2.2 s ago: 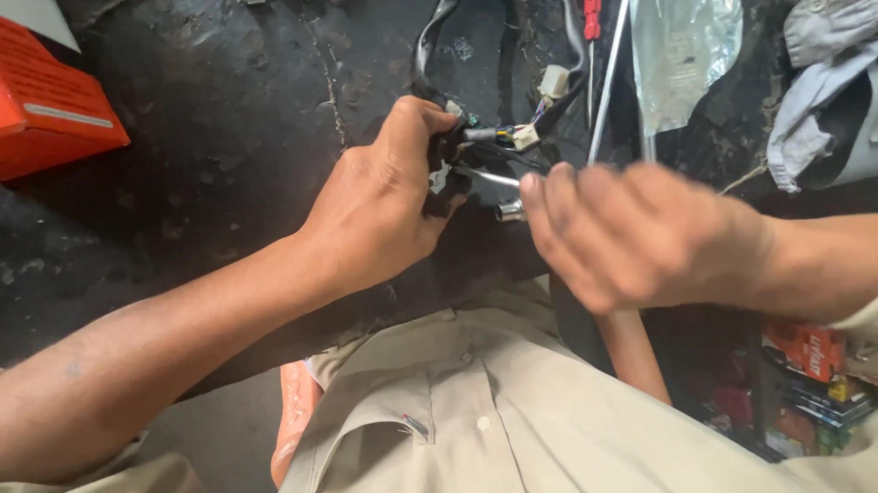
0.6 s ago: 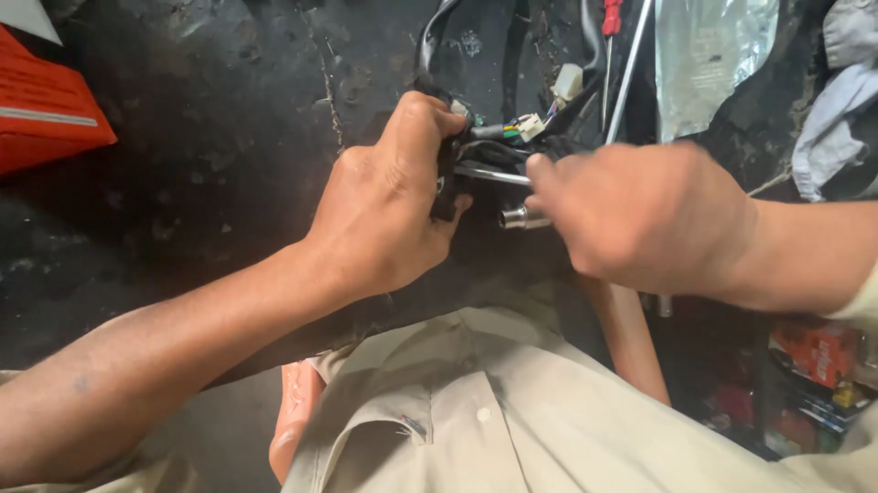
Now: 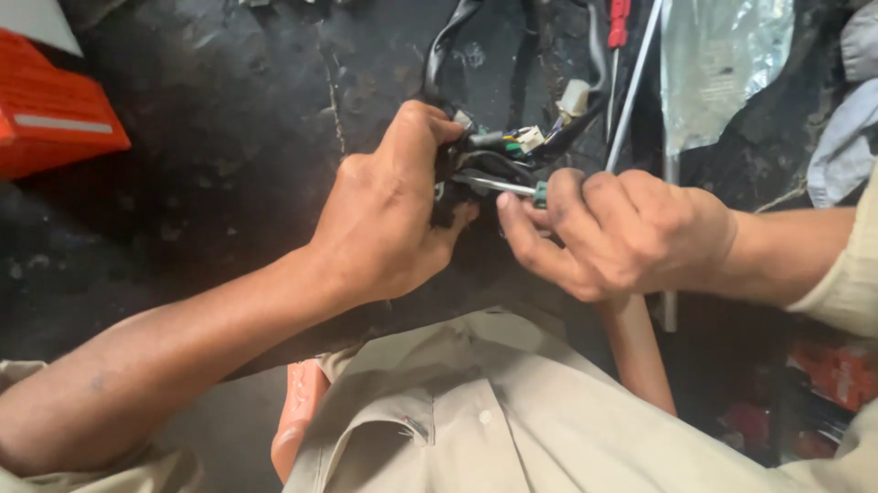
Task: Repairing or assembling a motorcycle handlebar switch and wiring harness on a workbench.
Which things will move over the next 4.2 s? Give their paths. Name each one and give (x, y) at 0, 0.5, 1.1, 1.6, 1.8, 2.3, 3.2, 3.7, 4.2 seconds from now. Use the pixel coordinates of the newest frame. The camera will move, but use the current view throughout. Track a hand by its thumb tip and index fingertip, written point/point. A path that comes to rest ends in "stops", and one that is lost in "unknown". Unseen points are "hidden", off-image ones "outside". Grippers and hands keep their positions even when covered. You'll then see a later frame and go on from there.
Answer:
black handlebar switch housing with short lead: (446, 183) (450, 187) (439, 189) (439, 187) (445, 192) (437, 185) (442, 191) (440, 209) (422, 163)
green-handled screwdriver: (539, 193) (535, 197) (524, 195) (523, 188) (524, 197) (518, 189) (507, 192) outside outside
left hand: (466, 208)/(444, 124) (466, 209)/(447, 131) (463, 212)/(438, 131) (457, 214)/(439, 129) (458, 216)/(445, 133) (463, 210)/(436, 127) (463, 212)/(441, 132) (476, 248)/(424, 162) (427, 219)/(406, 102)
right hand: (553, 204)/(522, 185) (572, 210)/(535, 180) (559, 211)/(534, 182) (550, 224)/(551, 193) (549, 221)/(551, 186) (565, 206)/(539, 172) (535, 206)/(499, 182) outside outside

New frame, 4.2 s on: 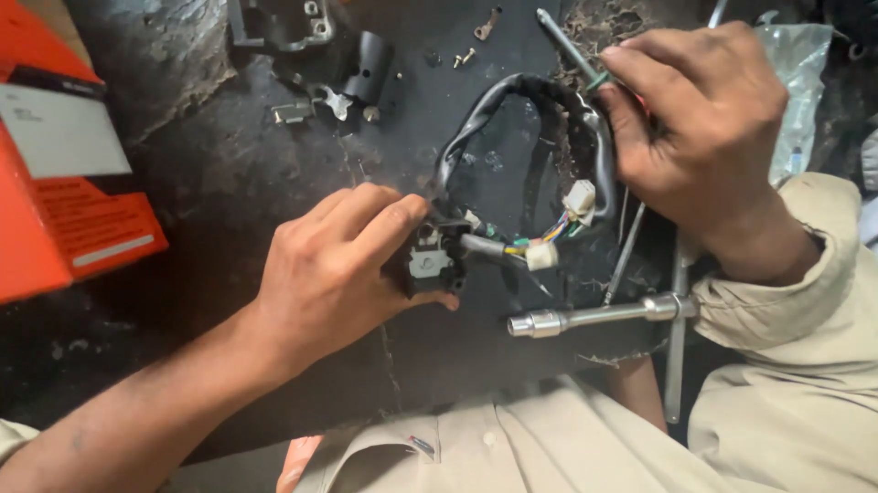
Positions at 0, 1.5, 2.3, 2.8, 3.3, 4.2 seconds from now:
green-handled screwdriver: (597, 79) (603, 102) (569, 93) stops
small metal lever plate: (336, 103) (336, 103) (336, 103) (336, 103) (336, 103) (334, 83)
left hand: (436, 304)/(419, 210) (434, 306)/(425, 219) (425, 302)/(407, 219) (423, 312)/(399, 223) (437, 332)/(411, 229) (442, 331)/(400, 243)
right hand: (631, 101)/(626, 76) (615, 128)/(619, 114) (598, 160)/(597, 121) (605, 151)/(603, 115) (494, 77)/(483, 67) (335, 118)/(335, 76)

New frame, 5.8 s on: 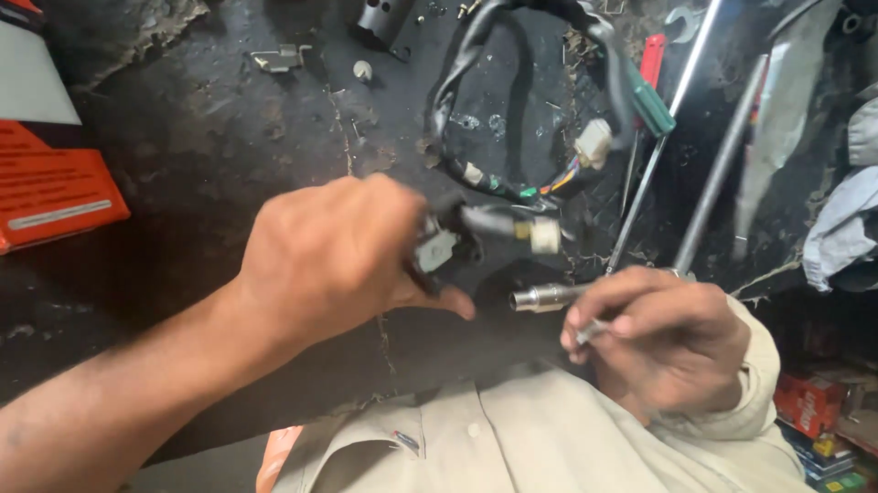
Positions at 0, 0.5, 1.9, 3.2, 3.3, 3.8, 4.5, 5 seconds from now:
black handlebar switch housing with short lead: (442, 245) (434, 218) (460, 268) (455, 261) (453, 263) (451, 261) (453, 263) (448, 255)
small metal lever plate: (590, 331) (545, 308) (467, 275) (464, 266) (459, 269) (450, 268) (449, 265) (446, 259)
left hand: (464, 306)/(399, 228) (468, 245)/(384, 205) (458, 297)/(408, 253) (469, 299)/(389, 257) (467, 297)/(384, 262) (450, 290)/(395, 253) (444, 302)/(401, 250) (437, 295)/(397, 239)
right hand: (608, 335)/(638, 315) (559, 343)/(555, 321) (489, 316)/(510, 310) (490, 290)/(510, 282) (485, 290)/(501, 285) (476, 299)/(474, 285) (499, 342)/(502, 329) (665, 374)/(641, 354)

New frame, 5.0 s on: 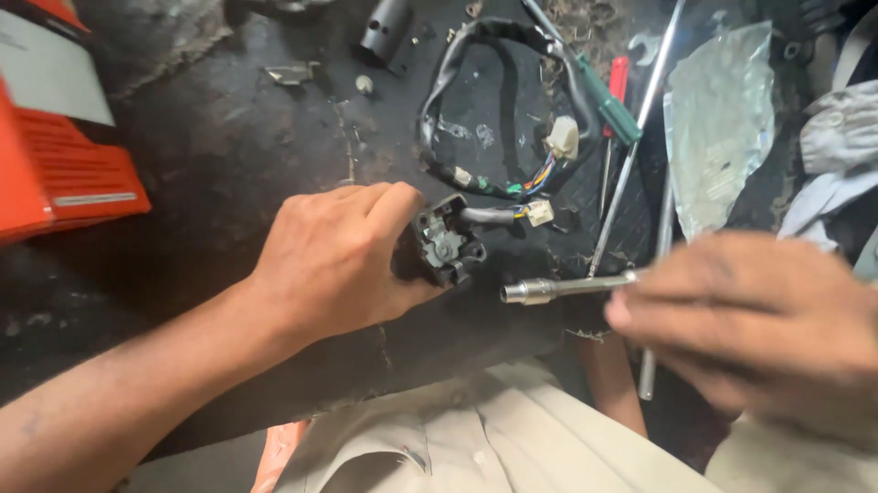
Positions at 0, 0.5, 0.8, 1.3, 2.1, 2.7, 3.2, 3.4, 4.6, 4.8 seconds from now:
black handlebar switch housing with short lead: (446, 242) (441, 242) (442, 237) (444, 234) (436, 233) (426, 232) (423, 237) (425, 238) (436, 238) (435, 240)
left hand: (436, 281)/(399, 227) (420, 285)/(401, 218) (415, 282)/(400, 216) (415, 283)/(415, 193) (417, 273)/(419, 181) (415, 275)/(414, 180) (419, 277)/(416, 179) (421, 273)/(417, 182) (422, 279)/(427, 186) (425, 282)/(426, 187)
right hand: (645, 336)/(622, 310) (401, 91)/(350, 77) (397, 105)/(365, 82) (436, 56)/(415, 51) (519, 229)/(439, 203) (481, 249)/(434, 223) (483, 250)/(431, 223) (479, 250)/(430, 227) (491, 249)/(452, 219) (479, 253)/(453, 222)

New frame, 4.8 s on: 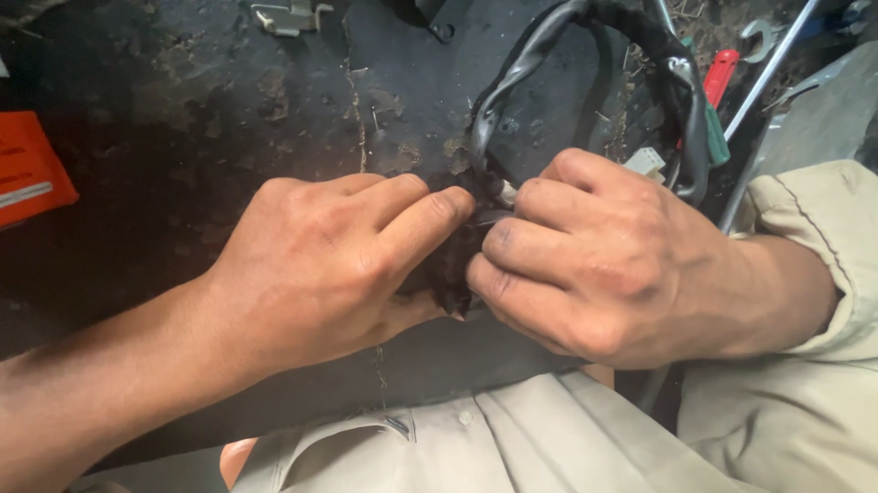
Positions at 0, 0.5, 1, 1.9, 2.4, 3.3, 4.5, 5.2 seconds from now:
black handlebar switch housing with short lead: (453, 264) (454, 265) (447, 265) (467, 284) (464, 284) (451, 279) stops
green-handled screwdriver: (704, 112) (704, 112) (704, 112) (704, 112) (704, 112) (566, 361) (522, 388) (494, 382)
left hand: (431, 308)/(453, 200) (432, 305)/(455, 200) (432, 295)/(453, 203) (438, 319)/(430, 237) (437, 320)/(417, 254) (427, 324)/(404, 255) (434, 328)/(413, 257) (439, 325)/(418, 250)
right hand: (507, 300)/(483, 262) (491, 291)/(495, 267) (477, 284)/(519, 294) (757, 297)/(760, 270) (720, 98)/(735, 81) (676, 421)/(621, 348) (624, 406)/(601, 346) (613, 393)/(572, 326)

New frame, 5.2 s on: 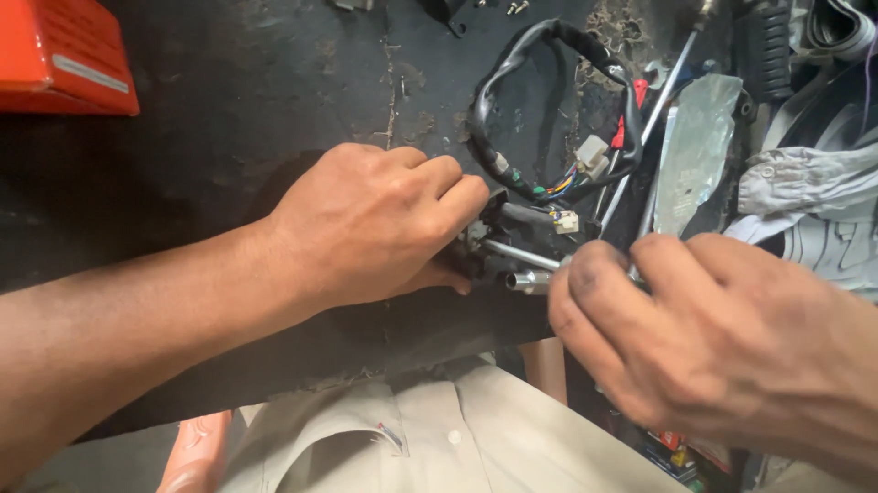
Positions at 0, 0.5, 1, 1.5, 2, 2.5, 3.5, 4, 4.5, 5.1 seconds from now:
green-handled screwdriver: (560, 266) (548, 259) (542, 256) (544, 261) (550, 267) (550, 265) (545, 276) (524, 287) (610, 248) (588, 190)
left hand: (453, 287)/(446, 210) (451, 289)/(444, 208) (449, 288)/(444, 210) (454, 288)/(449, 206) (455, 289)/(449, 205) (459, 287)/(450, 208) (464, 273)/(455, 208) (465, 286)/(459, 214) (461, 279)/(453, 195) (459, 267)/(450, 184)
right hand: (621, 303)/(589, 251) (615, 285)/(585, 217) (603, 278)/(586, 230) (605, 279)/(586, 230) (620, 286)/(574, 243) (592, 291)/(595, 229) (603, 304)/(532, 253) (572, 313)/(527, 247) (605, 284)/(607, 220) (537, 214)/(550, 182)

